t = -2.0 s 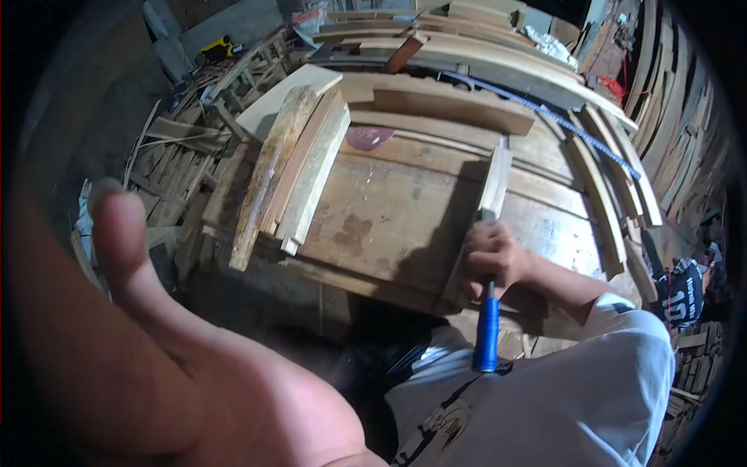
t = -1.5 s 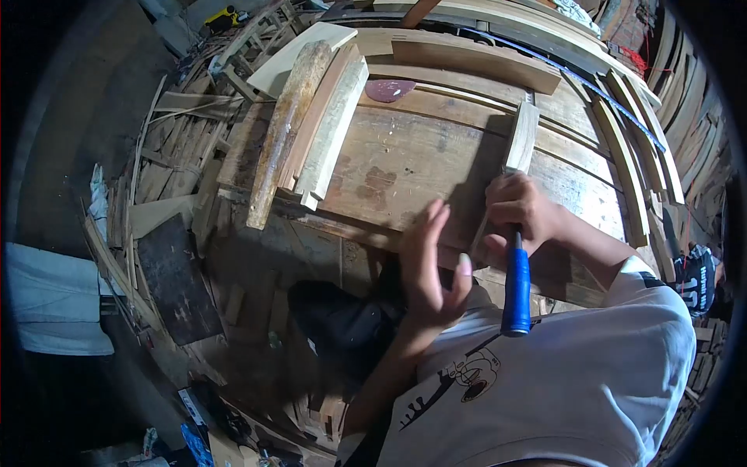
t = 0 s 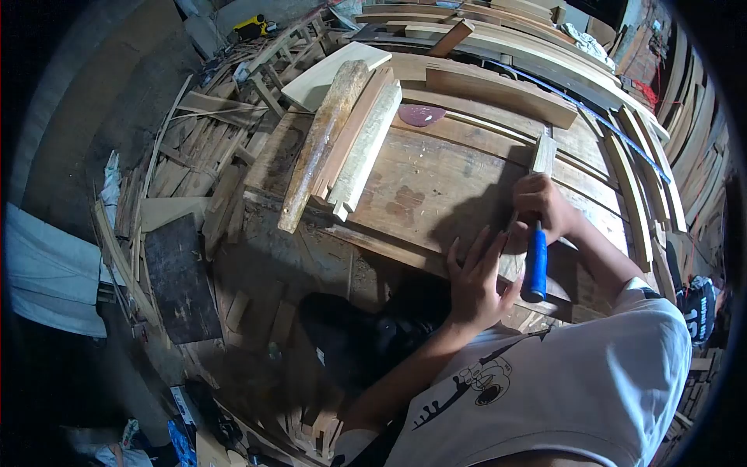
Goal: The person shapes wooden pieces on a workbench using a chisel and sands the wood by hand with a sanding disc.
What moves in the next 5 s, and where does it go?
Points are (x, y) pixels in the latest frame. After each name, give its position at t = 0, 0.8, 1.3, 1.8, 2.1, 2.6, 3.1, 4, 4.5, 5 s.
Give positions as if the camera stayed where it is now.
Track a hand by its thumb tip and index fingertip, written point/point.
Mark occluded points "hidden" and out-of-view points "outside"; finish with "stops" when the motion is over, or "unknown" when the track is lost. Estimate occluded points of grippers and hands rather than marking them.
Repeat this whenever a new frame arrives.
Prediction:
left hand: (517, 276)/(502, 233) (516, 276)/(501, 235) (518, 277)/(501, 234) (516, 277)/(501, 235) (518, 276)/(502, 235) (516, 276)/(501, 235) (509, 277)/(502, 233) (523, 291)/(518, 242) stops

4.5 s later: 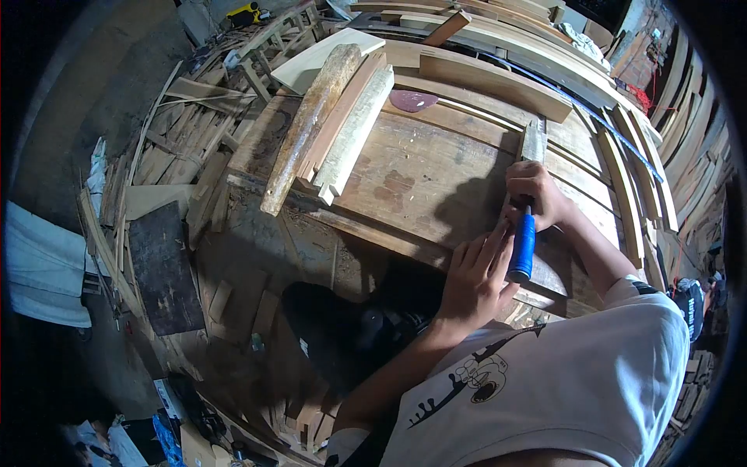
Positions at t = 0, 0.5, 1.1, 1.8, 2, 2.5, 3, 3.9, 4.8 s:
blue-handled chisel: (528, 211) (526, 221) (529, 215) (530, 227) (530, 224) (530, 216) (526, 221) stops
left hand: (513, 282)/(511, 230) (511, 278)/(511, 232) (509, 270)/(510, 233) (511, 269)/(511, 231) (512, 268)/(511, 230) (510, 268)/(512, 230) (509, 274)/(510, 233) (235, 334)/(150, 254) (140, 322)/(102, 280)
right hand: (512, 212)/(528, 201) (510, 220)/(526, 211) (511, 219)/(527, 206) (509, 230)/(528, 215) (509, 230)/(526, 214) (509, 223)/(527, 208) stops

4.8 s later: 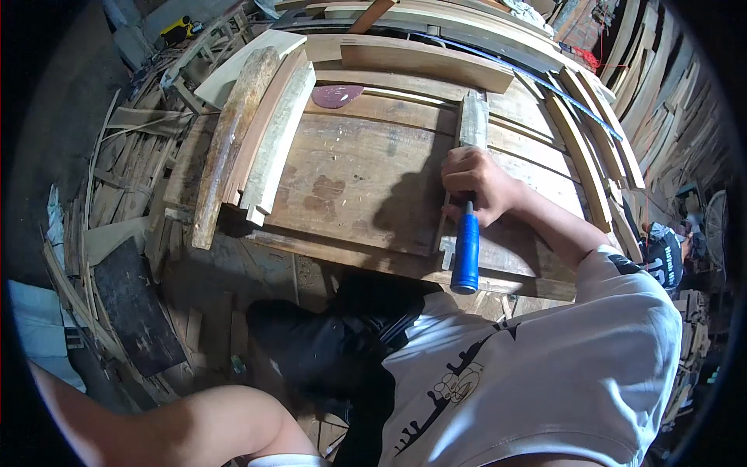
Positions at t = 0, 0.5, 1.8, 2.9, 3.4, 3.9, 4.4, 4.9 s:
blue-handled chisel: (469, 209) (465, 213) (459, 218) (470, 199) (466, 210) (464, 212) (465, 198) (490, 197)
pale wooden piece with tenons: (466, 176) (466, 176) (466, 176) (468, 162) (473, 165) (471, 167) (473, 159) (473, 159)
left hand: (106, 392)/(66, 357) (120, 318)/(86, 273) (248, 201)/(196, 121) (466, 259)/(458, 219) (471, 258)/(459, 232) (472, 260)/(464, 235) (489, 236)/(477, 183) (501, 238)/(502, 219)
right hand: (451, 214)/(469, 195) (450, 215)/(468, 197) (447, 216)/(459, 195) (457, 208)/(461, 186) (455, 223)/(461, 195) (454, 223)/(451, 192) (456, 205)/(449, 174) (471, 277)/(500, 194)

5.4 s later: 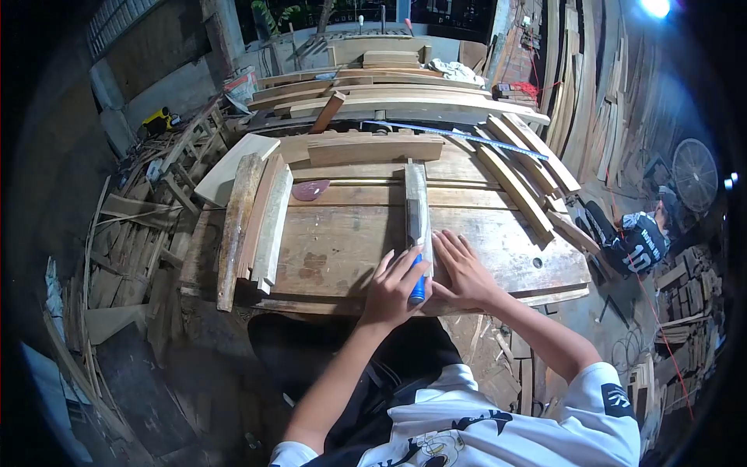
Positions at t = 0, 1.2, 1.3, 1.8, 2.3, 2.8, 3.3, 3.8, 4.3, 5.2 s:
blue-handled chisel: (416, 248) (416, 248) (415, 248) (416, 247) (414, 249) (420, 251) (425, 237) (425, 233) (427, 232) (416, 194)
left hand: (426, 280)/(425, 263) (421, 281)/(425, 264) (422, 282)/(425, 265) (421, 281)/(425, 264) (422, 281)/(425, 266) (429, 283)/(432, 270) (441, 269)/(436, 257) (442, 262)/(434, 252) (448, 266)/(440, 253) (449, 226)/(427, 220)

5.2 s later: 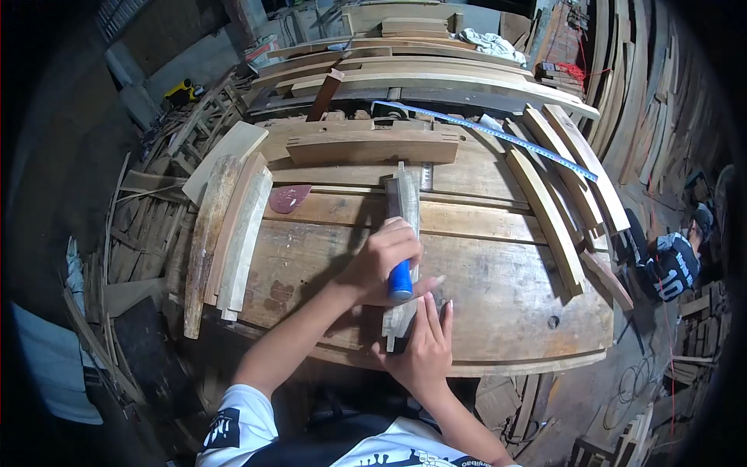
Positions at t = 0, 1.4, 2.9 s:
blue-handled chisel: (397, 233) (397, 261) (385, 217)
left hand: (436, 284)/(406, 274) (428, 306)/(405, 285) (421, 253)/(395, 239)

